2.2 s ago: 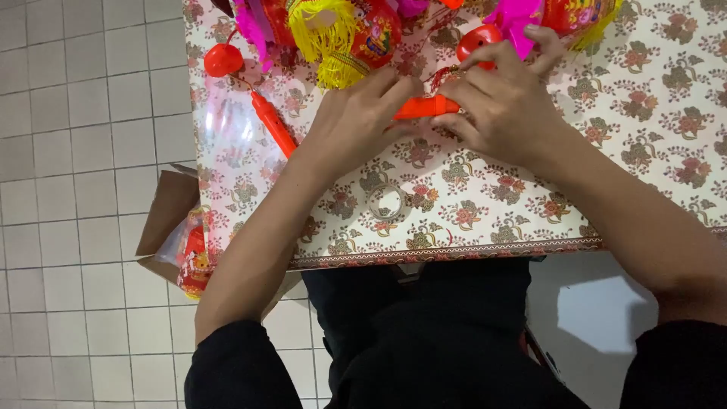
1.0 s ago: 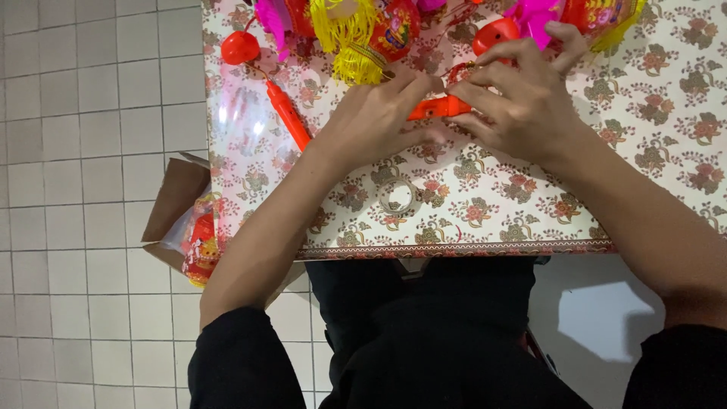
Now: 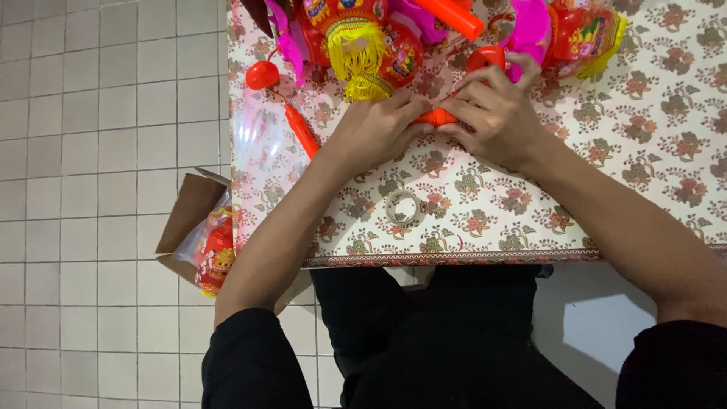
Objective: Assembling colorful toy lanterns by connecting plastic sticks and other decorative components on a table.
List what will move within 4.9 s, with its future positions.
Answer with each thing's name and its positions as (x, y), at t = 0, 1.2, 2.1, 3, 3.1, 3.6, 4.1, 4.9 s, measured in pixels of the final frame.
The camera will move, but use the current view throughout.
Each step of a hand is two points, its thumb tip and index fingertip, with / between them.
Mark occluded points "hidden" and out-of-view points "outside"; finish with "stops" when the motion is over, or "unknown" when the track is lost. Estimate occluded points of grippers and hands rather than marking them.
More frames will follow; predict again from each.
orange handle cap: (446, 116) (448, 114) (450, 123) (456, 122) (455, 122) (455, 121) (458, 123) (459, 124)
left hand: (432, 126)/(426, 108) (429, 121)/(423, 115) (436, 127)/(427, 123) (434, 129)/(434, 112) (436, 126)/(436, 115) (442, 132)/(429, 120) (444, 140)/(438, 115) (452, 156)/(444, 110)
right hand: (434, 126)/(444, 106) (431, 124)/(441, 102) (437, 124)/(445, 113) (440, 134)/(452, 111) (437, 134)/(452, 112) (438, 133)/(450, 111) (449, 122)/(462, 120) (452, 118)/(457, 120)

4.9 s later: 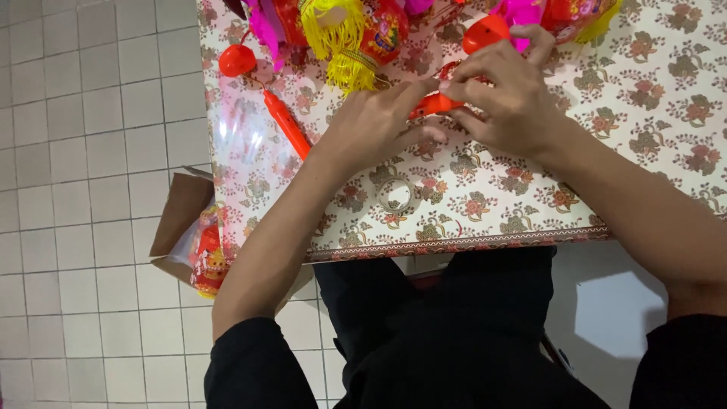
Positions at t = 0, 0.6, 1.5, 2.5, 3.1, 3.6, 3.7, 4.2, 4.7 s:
orange plastic lantern handle: (421, 108) (430, 103) (414, 113) (388, 70) (394, 95) (392, 75) (402, 54) (374, 64) (373, 68)
orange handle cap: (451, 102) (451, 103) (449, 96) (432, 105) stops
blue and white battery: hidden hidden (438, 101) (414, 174) (390, 190) stops
blue and white battery: hidden hidden hidden hidden hidden hidden hidden (402, 162) (389, 178)
left hand: (444, 136)/(434, 87) (437, 111)/(427, 98) (422, 91)/(417, 120) (401, 74)/(404, 68) (417, 99)/(417, 91) (416, 85)/(421, 80) (411, 59)/(406, 44) (394, 57)/(383, 35) (396, 65)/(384, 53)
right hand: (442, 97)/(449, 98) (438, 113)/(443, 92) (445, 91)/(445, 101) (425, 169)/(418, 160) (423, 124)/(428, 116) (441, 98)/(427, 88) (449, 87)/(447, 77) (409, 159)/(391, 150) (406, 170)/(393, 176)

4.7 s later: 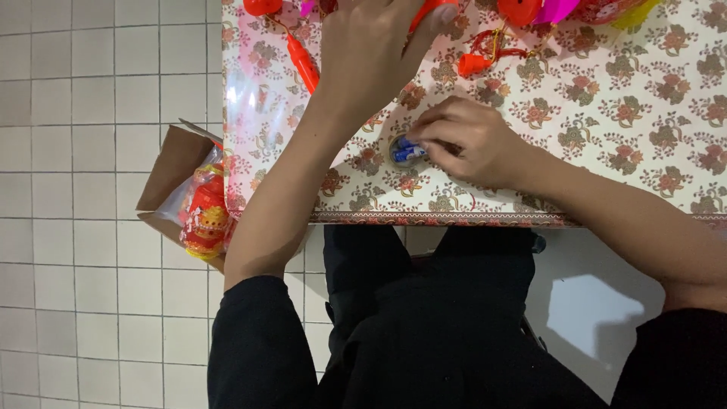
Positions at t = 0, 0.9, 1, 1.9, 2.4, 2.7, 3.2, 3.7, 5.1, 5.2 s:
orange plastic lantern handle: (421, 14) (443, 55) (447, 56) (448, 54) (461, 51) (465, 43) (469, 44) (448, 68) (466, 62) (465, 71)
orange handle cap: (473, 64) (476, 59) (478, 60) (505, 51) (516, 45) (510, 40) (511, 40) (494, 60) (514, 56) (506, 66)
left hand: (448, 11)/outside (437, 62)/(454, 40) (442, 67)/(456, 40) (472, 71)/(472, 37) (465, 64)/(467, 30) (474, 48)/(471, 18) (481, 52)/(471, 26) (450, 53)/(437, 83) (476, 68)/(446, 78) (472, 69)/(441, 95)
right hand: (430, 136)/(416, 140) (463, 71)/(471, 42) (461, 71)/(473, 48) (488, 55)/(489, 41) (496, 48)/(500, 31) (502, 42)/(508, 32) (512, 31)/(510, 33) (481, 65)/(481, 72) (488, 60)/(489, 50) (478, 71)/(487, 61)

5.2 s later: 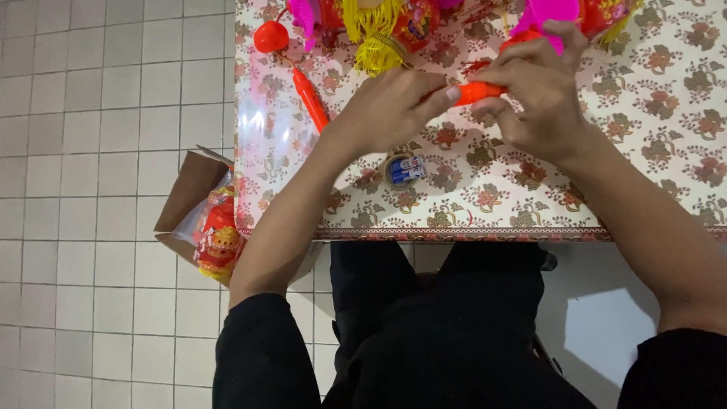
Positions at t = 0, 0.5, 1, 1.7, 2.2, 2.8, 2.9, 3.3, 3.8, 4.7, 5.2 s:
orange plastic lantern handle: (454, 95) (405, 121) (413, 122) (446, 83) (442, 88) (447, 87) (444, 90) (445, 89) (438, 33) (433, 50) (389, 34)
orange handle cap: (491, 90) (469, 120) (468, 117) (488, 84) (494, 76) (489, 81) (490, 84) (485, 84) (464, 10) (438, 13) outside
red toy lantern with pink roof and yellow fringe: (603, 13) (603, 13) (603, 13) (603, 13) (603, 13) (603, 13) (603, 13) (603, 13) (580, 11) (520, 51) (466, 21)
left hand: (459, 94)/(433, 118) (437, 101)/(406, 144) (446, 100)/(413, 141) (465, 101)/(453, 68) (478, 103)/(449, 60) (458, 95)/(443, 95) (459, 102)/(448, 79) (460, 71)/(455, 82) (439, 52)/(438, 24) (484, 104)/(458, 28) (437, 53)/(409, 24)
right hand: (468, 95)/(476, 86) (469, 105)/(466, 120) (457, 115)/(463, 110) (491, 76)/(489, 83) (483, 74)/(482, 71) (476, 81)/(481, 72) (478, 80)/(485, 76) (483, 80)/(486, 88) (560, 26)/(570, 18) (547, 29)/(529, 16) (490, 83)/(497, 44)

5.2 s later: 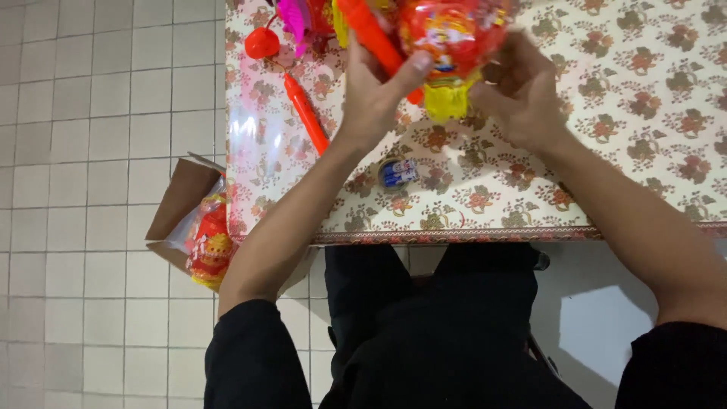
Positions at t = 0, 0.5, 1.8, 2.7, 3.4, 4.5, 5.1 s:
orange plastic lantern handle: (377, 43) (358, 33) (361, 39) (370, 44) (382, 35) (357, 35) (348, 30)
orange handle cap: (375, 6) outside outside (340, 2) outside (347, 10) outside
red toy lantern with pink roof and yellow fringe: (451, 31) (439, 14) (426, 27) (433, 38) (448, 59) (418, 68) (412, 67)
left hand: (424, 62)/(397, 33) (419, 61)/(383, 24) (408, 64)/(381, 30) (404, 70)/(382, 20) (420, 76)/(396, 42) (381, 89)/(378, 18) (371, 81)/(375, 1)
right hand: (477, 90)/(483, 53) (463, 108)/(467, 89) (458, 115)/(451, 130) (459, 122)/(452, 128) (466, 111)/(458, 113) (473, 98)/(449, 118) (450, 125)/(442, 127)

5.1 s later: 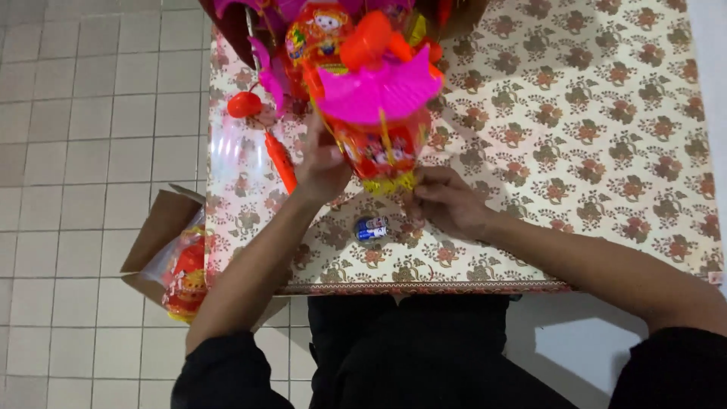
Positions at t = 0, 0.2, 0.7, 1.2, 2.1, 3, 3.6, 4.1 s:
orange plastic lantern handle: (321, 108) (336, 96) (328, 110) (346, 119) (332, 120) (325, 117) (317, 109) (362, 132)
orange handle cap: (311, 77) (324, 63) (317, 84) (327, 86) (305, 92) (309, 92) (303, 83) (351, 105)
red toy lantern with pink roof and yellow fringe: (382, 139) (394, 135) (386, 146) (411, 137) (399, 123) (387, 139) (379, 137) (422, 165)
left hand: (344, 153)/(346, 83) (356, 148)/(356, 76) (349, 154)/(341, 83) (390, 178)/(359, 116) (389, 166)/(345, 112) (359, 154)/(350, 106) (343, 146)/(332, 85) (391, 175)/(381, 125)
right hand: (419, 187)/(412, 189) (431, 165)/(400, 168) (420, 175)/(402, 180) (423, 192)/(408, 194) (405, 202)/(397, 219) (402, 194)/(421, 192) (415, 186)/(416, 186) (476, 142)/(467, 152)

